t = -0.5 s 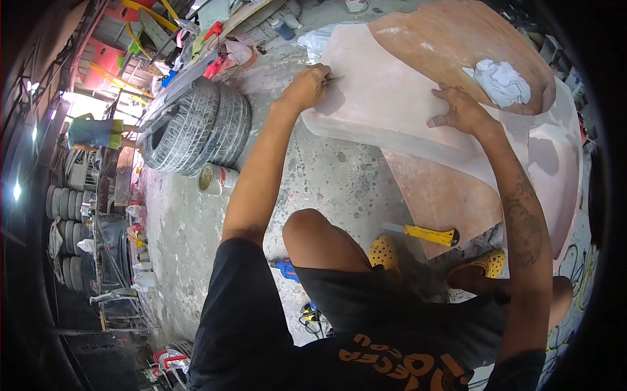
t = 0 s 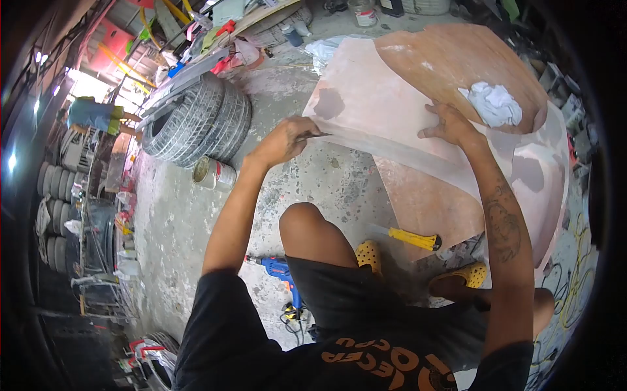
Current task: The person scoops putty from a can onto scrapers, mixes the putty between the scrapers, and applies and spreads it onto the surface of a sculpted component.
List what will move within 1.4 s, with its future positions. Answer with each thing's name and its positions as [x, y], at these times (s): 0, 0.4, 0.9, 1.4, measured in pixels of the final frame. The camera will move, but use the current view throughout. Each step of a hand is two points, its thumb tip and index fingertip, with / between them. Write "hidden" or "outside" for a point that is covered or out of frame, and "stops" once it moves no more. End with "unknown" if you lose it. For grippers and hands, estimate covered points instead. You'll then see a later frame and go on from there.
metal putty scraper: [315, 135] [336, 194] [368, 185] [357, 221]
left hand: [300, 139]/[316, 129] [329, 207]/[315, 180] [363, 201]/[343, 162] [346, 236]/[335, 205]
right hand: [424, 137]/[430, 105] [538, 148]/[548, 121] [550, 189]/[546, 190] unknown

